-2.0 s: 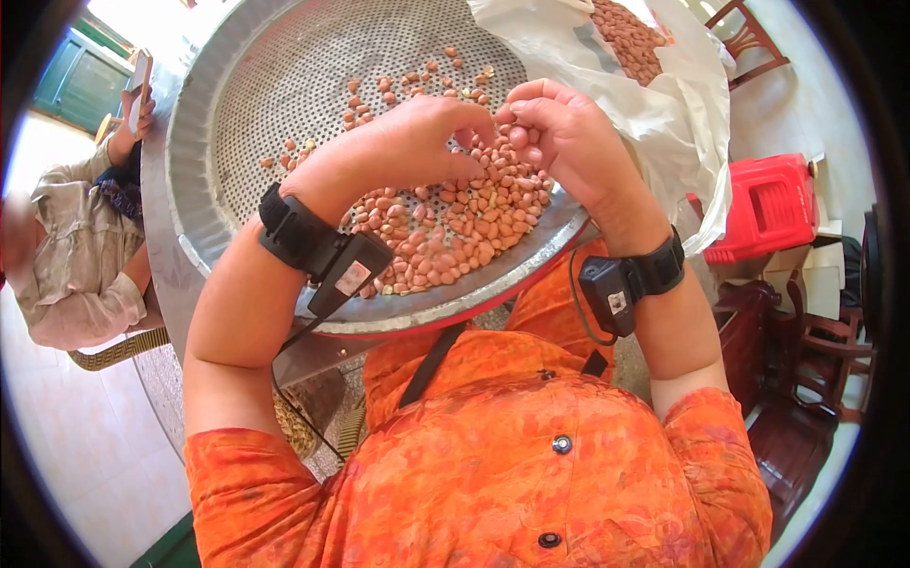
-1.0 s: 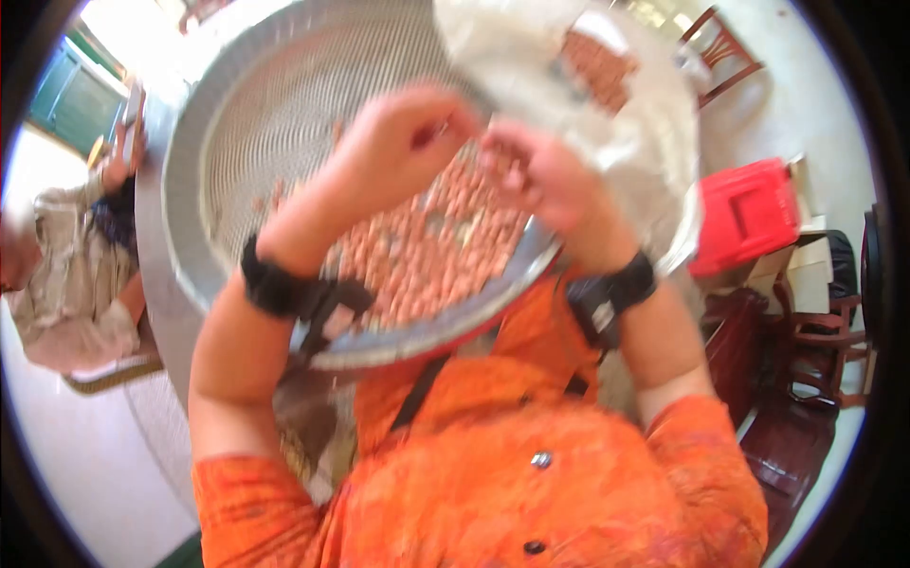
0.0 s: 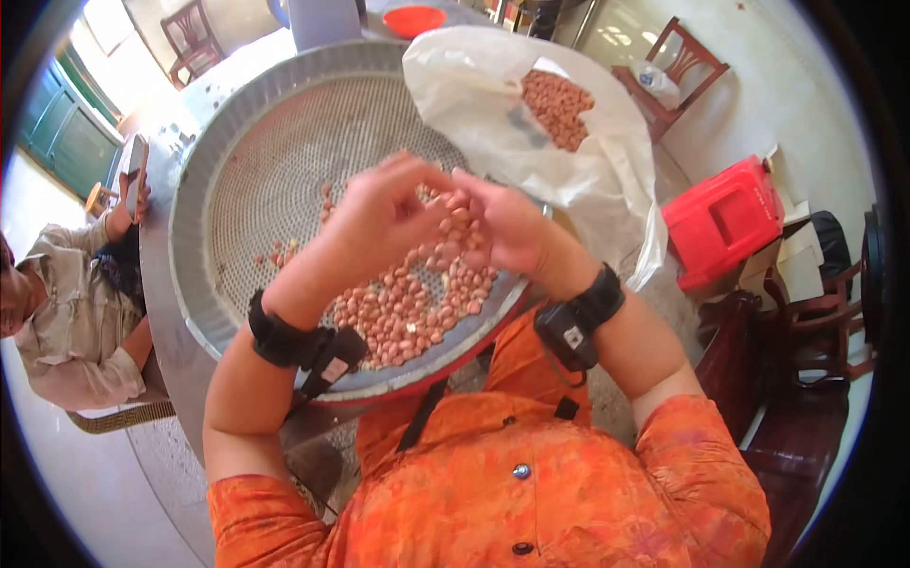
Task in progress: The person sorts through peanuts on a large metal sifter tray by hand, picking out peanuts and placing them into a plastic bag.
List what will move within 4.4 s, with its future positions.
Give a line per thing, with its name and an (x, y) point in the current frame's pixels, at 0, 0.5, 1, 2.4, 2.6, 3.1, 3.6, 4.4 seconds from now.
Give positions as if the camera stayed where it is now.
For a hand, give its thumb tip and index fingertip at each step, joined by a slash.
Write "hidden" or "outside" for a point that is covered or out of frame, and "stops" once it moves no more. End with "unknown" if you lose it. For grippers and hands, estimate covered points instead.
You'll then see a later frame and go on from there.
handful of shelled peanuts: (461, 220) (459, 214) (478, 215) hidden hidden hidden hidden hidden
left hand: (437, 205)/(441, 189) (393, 175)/(396, 169) (393, 181)/(396, 175) (399, 207)/(403, 198) (400, 210)/(403, 201) (397, 206)/(398, 196) (396, 207)/(399, 198) (370, 200)/(367, 194)
right hand: (459, 169)/(433, 209) (469, 170)/(434, 191) (460, 181)/(448, 189) (582, 154)/(578, 153) (592, 159)/(588, 157) (582, 96)/(549, 76) (556, 135)/(551, 122) (501, 154)/(496, 136)

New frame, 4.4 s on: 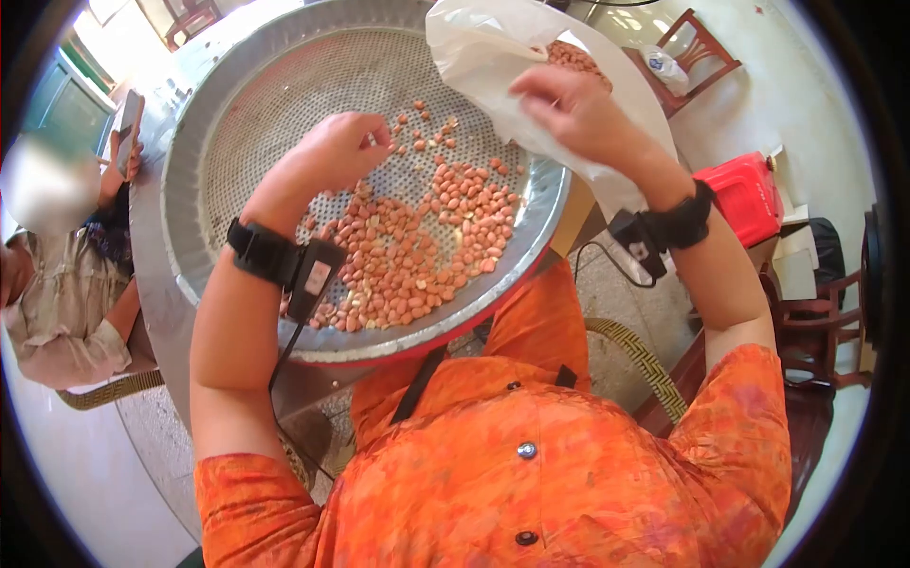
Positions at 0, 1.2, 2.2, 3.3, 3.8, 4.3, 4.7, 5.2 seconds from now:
handful of shelled peanuts: hidden (446, 144) (455, 151) (494, 129) (488, 139) (507, 128) (517, 123) (474, 151)
left hand: (383, 148)/(380, 143) (436, 162)/(445, 148) (433, 143)/(432, 133) (465, 255)/(467, 243) (456, 224)/(457, 222) (382, 126)/(366, 121) (491, 209)/(486, 194) (432, 127)/(432, 122)
right hand: (526, 111)/(520, 93) (440, 148)/(412, 143) (476, 95)/(431, 119) (494, 90)/(477, 93) (488, 96)/(473, 108) (498, 85)/(484, 95) (514, 79)/(501, 87) (469, 100)/(446, 127)

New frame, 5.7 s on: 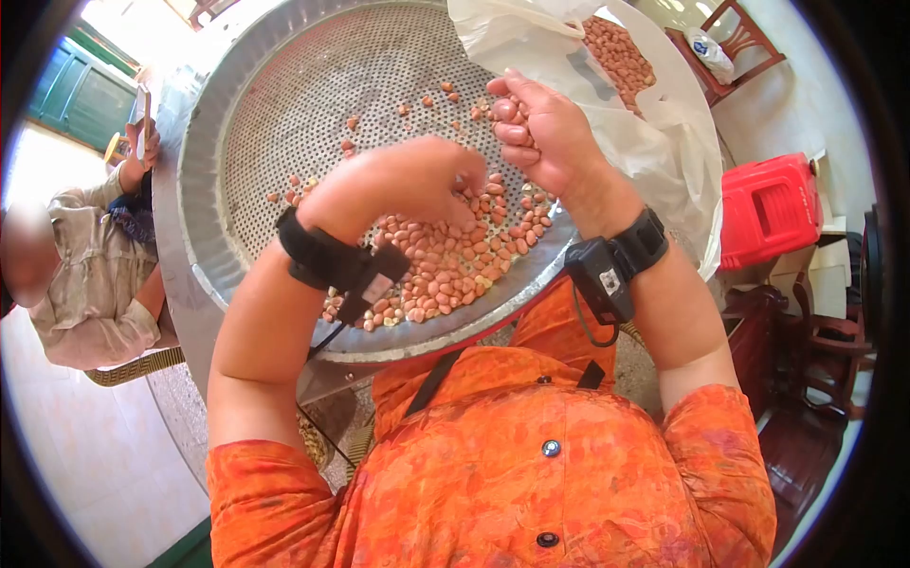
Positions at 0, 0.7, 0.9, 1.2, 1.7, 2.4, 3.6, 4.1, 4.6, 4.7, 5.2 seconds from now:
handful of shelled peanuts: (520, 121) (485, 130) (484, 130) (502, 139) (612, 74) hidden hidden hidden hidden hidden hidden
left hand: (461, 214)/(473, 190) (449, 85)/(466, 72) (411, 71)/(420, 59) (416, 84)/(418, 74) (417, 95)/(421, 85) (381, 117)/(382, 105) (346, 114)/(348, 107) (355, 136)/(363, 128) (397, 110)/(401, 106) (391, 110)/(393, 105) (419, 80)/(428, 65)
right hand: (512, 72)/(496, 90) (513, 70)/(459, 96) (513, 70)/(463, 92) (479, 91)/(462, 104) (588, 29)/(580, 42) (539, 64)/(528, 60) (528, 103)/(519, 100) (440, 75)/(442, 72) (448, 88)/(445, 87) (440, 66)/(436, 63) (467, 46)/(454, 56)

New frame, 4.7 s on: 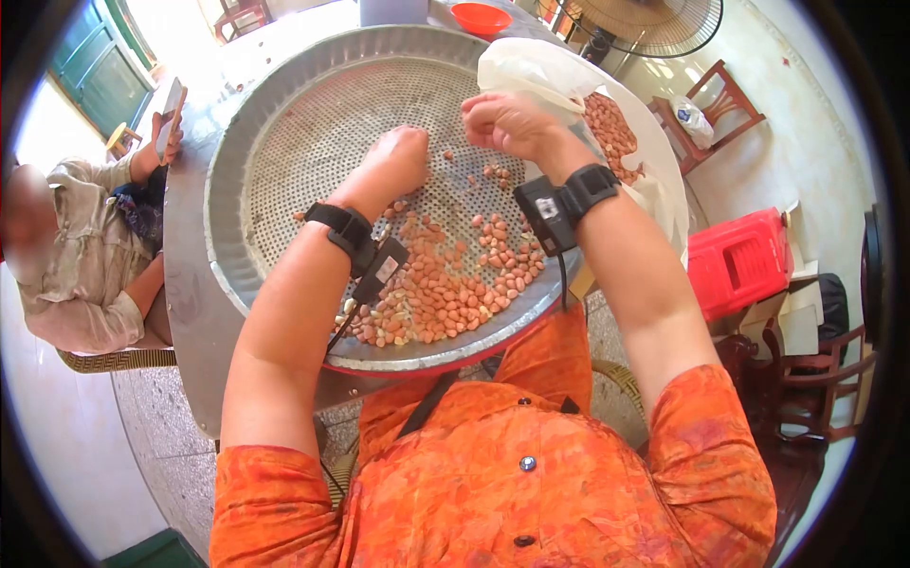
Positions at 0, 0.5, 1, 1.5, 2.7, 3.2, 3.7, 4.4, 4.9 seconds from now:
handful of shelled peanuts: hidden hidden hidden hidden (551, 185) (556, 184) (543, 189) (591, 181) (580, 185)
left hand: (416, 157)/(418, 152) (448, 134)/(457, 123) (372, 150)/(377, 142) (398, 165)/(406, 158) (520, 160)/(519, 153) (498, 187)/(499, 178) (524, 153)/(524, 145) (519, 195)/(522, 189) (476, 272)/(472, 266)
right hand: (468, 125)/(464, 121) (492, 111)/(479, 118) (482, 161)/(489, 161) (485, 161)/(481, 155) (567, 155)/(552, 158) (567, 164)/(555, 154) (555, 160)/(544, 159) (603, 156)/(594, 160) (584, 153)/(571, 158)

